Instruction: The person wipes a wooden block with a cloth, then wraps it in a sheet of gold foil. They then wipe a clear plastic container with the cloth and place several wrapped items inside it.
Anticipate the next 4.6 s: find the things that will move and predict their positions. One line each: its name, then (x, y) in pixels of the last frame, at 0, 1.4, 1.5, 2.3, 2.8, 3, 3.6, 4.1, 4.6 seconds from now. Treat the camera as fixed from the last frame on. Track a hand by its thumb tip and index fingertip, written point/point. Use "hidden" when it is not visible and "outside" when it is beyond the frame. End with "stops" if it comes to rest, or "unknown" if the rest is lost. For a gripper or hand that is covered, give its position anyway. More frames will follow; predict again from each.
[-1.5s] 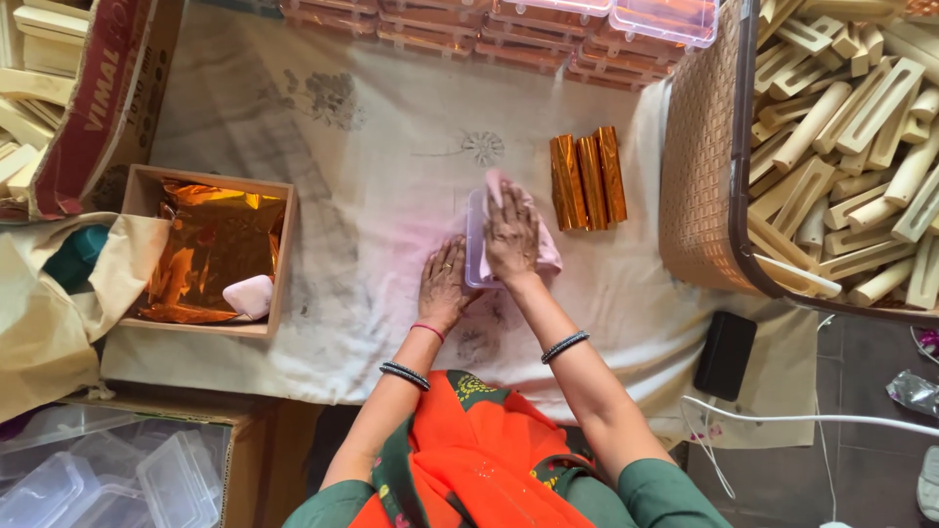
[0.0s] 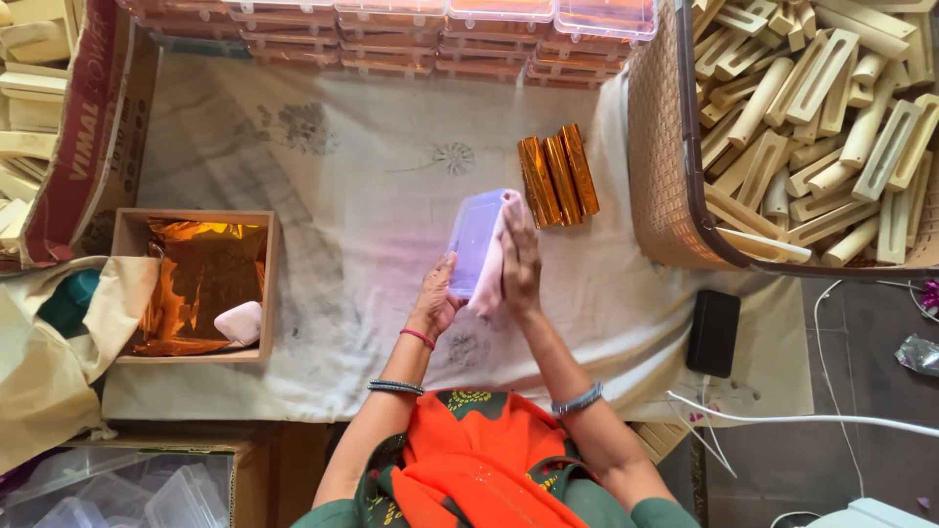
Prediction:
clear plastic hinged container: (477, 243) (472, 231) (466, 224) (475, 215) (472, 202) (471, 223) (492, 257) (490, 248) (490, 248)
pink cloth: (497, 258) (481, 256) (487, 267) (519, 208) (482, 237) (486, 275) (570, 318) stops
left hand: (452, 253)/(463, 247) (447, 251)/(458, 243) (441, 246)/(450, 233) (428, 202)/(433, 197) (419, 214)/(433, 211) (417, 221)/(424, 220) (444, 228)/(452, 233) (469, 275)/(423, 209) (439, 257)/(430, 214)
right hand: (508, 238)/(504, 214) (498, 255)/(508, 227) (489, 275)/(500, 253) (525, 190)/(515, 180) (492, 247)/(507, 220) (510, 281)/(509, 257) (520, 287)/(539, 214) (519, 271)/(529, 240) (524, 285)/(531, 224)

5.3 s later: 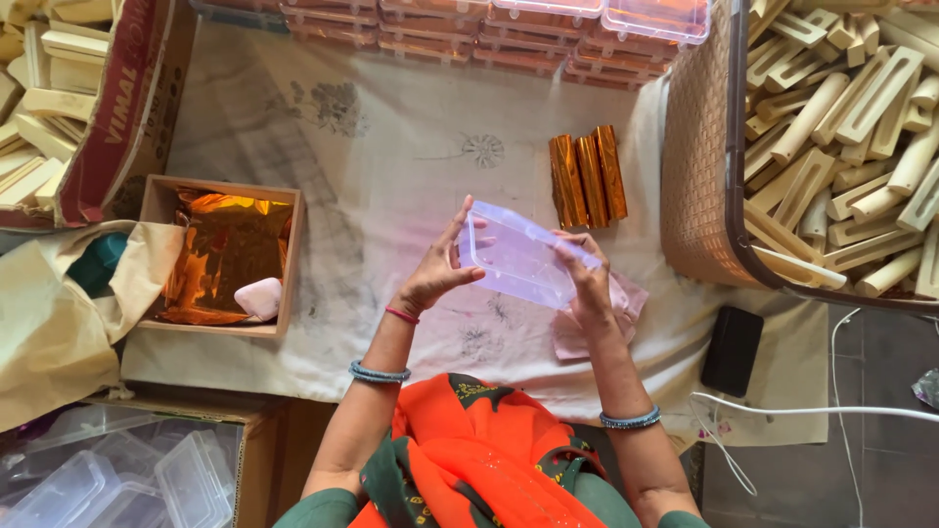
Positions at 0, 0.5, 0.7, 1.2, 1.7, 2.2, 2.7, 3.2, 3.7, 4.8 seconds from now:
clear plastic hinged container: (525, 255) (517, 244) (496, 227) (478, 227) (461, 223) (438, 217) (447, 226) (464, 236) (491, 212) (474, 195)
pink cloth: (602, 320) (602, 320) (602, 320) (592, 314) (642, 250) (583, 286) (591, 276) (587, 270) (506, 229) (502, 228)
left hand: (486, 275)/(468, 196) (463, 211)/(479, 202) (450, 208)/(476, 217) (427, 212)/(452, 220) (411, 214)/(437, 218) (387, 213)/(414, 216) (397, 220)/(424, 222) (417, 223)/(441, 225) (447, 218)/(470, 203) (438, 209)/(455, 196)
right hand: (558, 248)/(559, 238) (571, 207)/(559, 214) (594, 218)/(585, 211) (613, 287)/(634, 269) (658, 272)/(664, 271) (551, 316)/(551, 306) (615, 276)/(652, 273) (597, 281)/(599, 255) (514, 245)/(512, 218) (505, 228)/(506, 206)

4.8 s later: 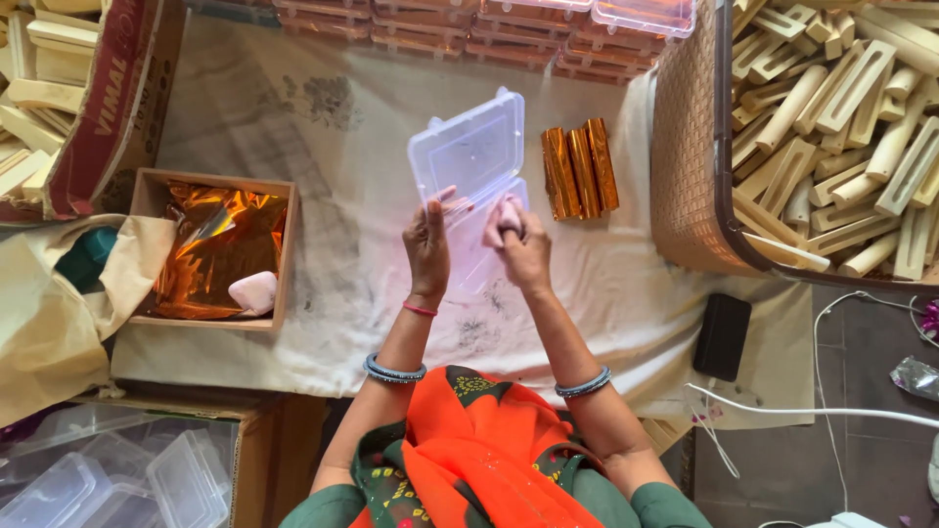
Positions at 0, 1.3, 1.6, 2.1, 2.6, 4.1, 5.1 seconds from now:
clear plastic hinged container: (474, 191) (505, 205) (478, 202) (468, 216) (494, 229) (476, 229) (455, 221)
pink cloth: (503, 221) hidden (471, 286) (458, 283) (456, 231) (505, 248) (493, 251)
left hand: (438, 203)/(455, 191) (478, 224)/(478, 218) (446, 213)/(454, 210) (425, 217)/(447, 207) (445, 232)/(470, 239) (459, 228)/(464, 210) (423, 213)/(449, 221)
right hand: (503, 225)/(504, 203) (470, 275)/(465, 264) (477, 276)/(462, 257) (472, 283)/(457, 256) (464, 251)/(460, 215) (517, 249)/(510, 228) (493, 268)/(486, 241)

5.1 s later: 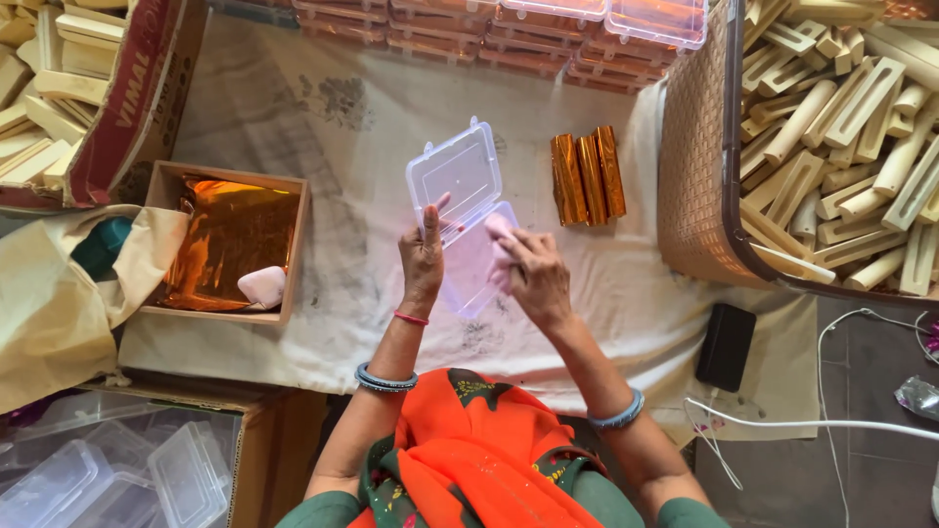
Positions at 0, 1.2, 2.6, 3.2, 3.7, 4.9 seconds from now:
clear plastic hinged container: (465, 220) (481, 198) (484, 212) (507, 208) (491, 212) (475, 218)
pink cloth: (502, 251) (460, 282) (462, 307) (516, 251) (482, 294) (506, 284)
left hand: (433, 211)/(459, 220) (435, 204)/(465, 206) (455, 210)/(467, 200) (489, 214)/(498, 209) (461, 223)/(476, 225) (430, 201)/(453, 199)
right hand: (502, 268)/(495, 241) (485, 275)/(468, 243) (477, 299)/(453, 280) (502, 271)/(491, 256) (487, 284)/(467, 276) (529, 281)/(516, 266)

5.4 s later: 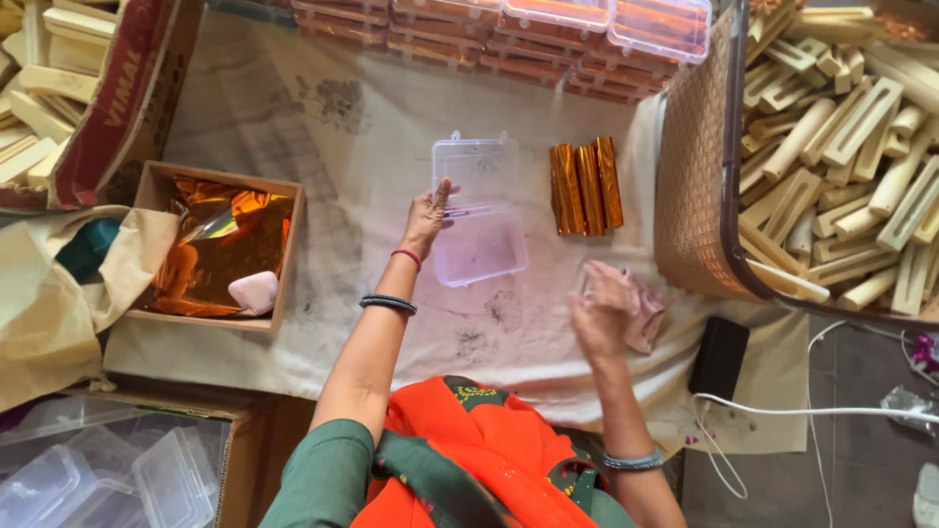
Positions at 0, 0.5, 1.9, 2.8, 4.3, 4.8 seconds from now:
gold foil-wrapped block: (565, 189) (565, 189) (564, 181) (553, 194) (473, 231) (473, 215)
left hand: (446, 181)/(460, 191) (441, 251)/(420, 228) (443, 264)/(435, 239) stops
right hand: (571, 302)/(583, 269) (488, 271)/(490, 260) (555, 202)/(576, 189) (546, 213)/(566, 197) (485, 245)/(480, 226) (484, 227)/(482, 210)

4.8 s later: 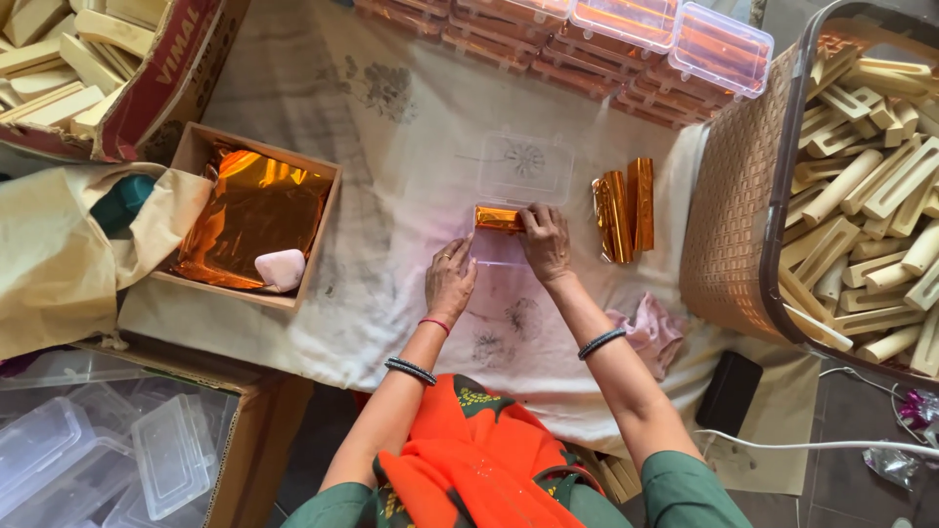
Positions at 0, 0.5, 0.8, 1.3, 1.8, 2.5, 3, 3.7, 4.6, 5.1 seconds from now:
gold foil-wrapped block: (616, 217) (616, 217) (616, 217) (616, 217) (616, 217) (616, 217) (632, 199) (610, 206) (591, 234) (513, 231)
right hand: (519, 232)/(520, 215) (526, 251)/(529, 236) (557, 239)/(558, 216) (559, 237)/(560, 223) (526, 239)/(522, 221) (582, 220)/(592, 217) (616, 214)/(626, 211) (602, 215)/(612, 204) (596, 233)/(586, 225) (517, 248)/(516, 226)

